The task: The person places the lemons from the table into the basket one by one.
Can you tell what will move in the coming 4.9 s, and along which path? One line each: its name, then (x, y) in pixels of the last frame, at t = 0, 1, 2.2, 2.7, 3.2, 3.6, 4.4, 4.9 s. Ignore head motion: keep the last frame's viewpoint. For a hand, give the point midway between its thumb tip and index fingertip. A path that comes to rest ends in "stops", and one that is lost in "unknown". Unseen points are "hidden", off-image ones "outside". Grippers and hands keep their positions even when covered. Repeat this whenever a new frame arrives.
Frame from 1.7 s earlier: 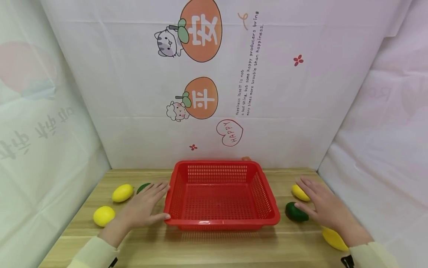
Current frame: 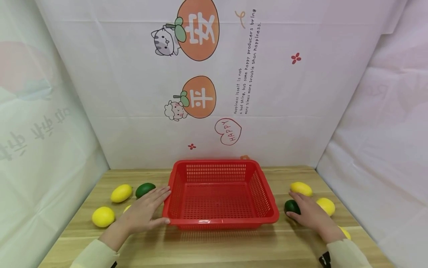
dark green lime: (294, 209) (293, 209) (290, 196) (288, 190) (282, 185) (278, 182) (266, 180) (257, 183)
right hand: (292, 203) (292, 207) (290, 196) (287, 190) (283, 185) (278, 183) (265, 181) (257, 184)

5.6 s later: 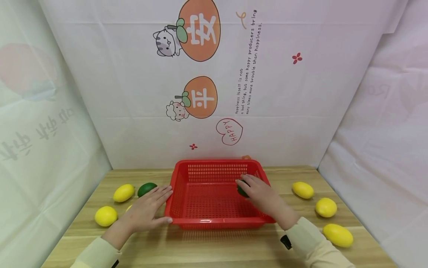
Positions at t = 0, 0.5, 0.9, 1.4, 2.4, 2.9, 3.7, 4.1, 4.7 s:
dark green lime: (245, 190) (240, 193) (238, 195) (235, 195) (234, 192) (236, 201) stops
right hand: (244, 191) (238, 195) (236, 197) (237, 197) (241, 194) (247, 190) (259, 188) (272, 187) (284, 188)

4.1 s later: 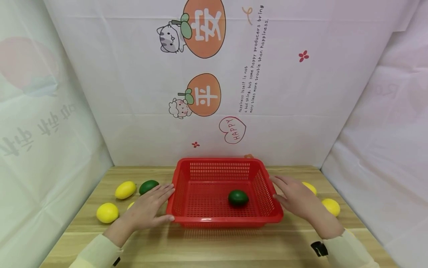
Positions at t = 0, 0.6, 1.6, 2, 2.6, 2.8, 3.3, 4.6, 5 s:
right hand: (276, 188) (288, 189) (313, 204) (324, 214) (331, 223) (332, 226) (333, 232) stops

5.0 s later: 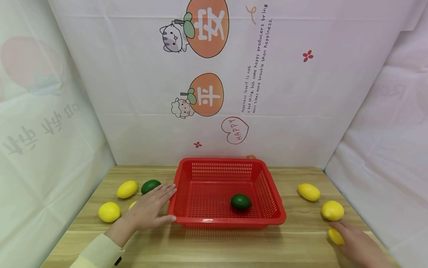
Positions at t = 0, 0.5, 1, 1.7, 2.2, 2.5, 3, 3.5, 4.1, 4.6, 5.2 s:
yellow lemon: (339, 237) (337, 229) (330, 218) (312, 201) (301, 195) (295, 191) (283, 187) (273, 184) (260, 183) (247, 185) (233, 189)
right hand: (336, 234) (337, 228) (330, 217) (313, 201) (302, 193) (295, 191) (286, 187) (273, 184) (260, 184) (247, 186) (232, 192)

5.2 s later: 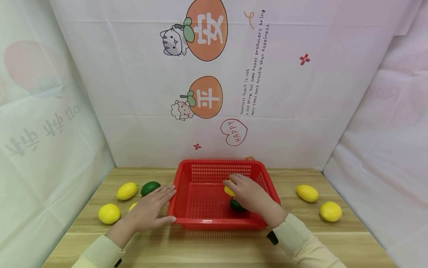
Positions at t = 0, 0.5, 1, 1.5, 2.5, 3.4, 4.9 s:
yellow lemon: (232, 190) (228, 193) (225, 197) (223, 200) (205, 209) stops
right hand: (231, 193) (226, 194) (224, 198) (222, 201) (226, 199) (245, 186) (298, 184)

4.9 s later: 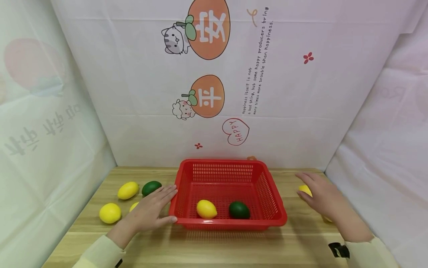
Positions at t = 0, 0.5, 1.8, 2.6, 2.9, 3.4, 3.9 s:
right hand: (301, 185) (319, 188) (331, 202) (327, 204) (326, 206) (328, 208) (329, 209)

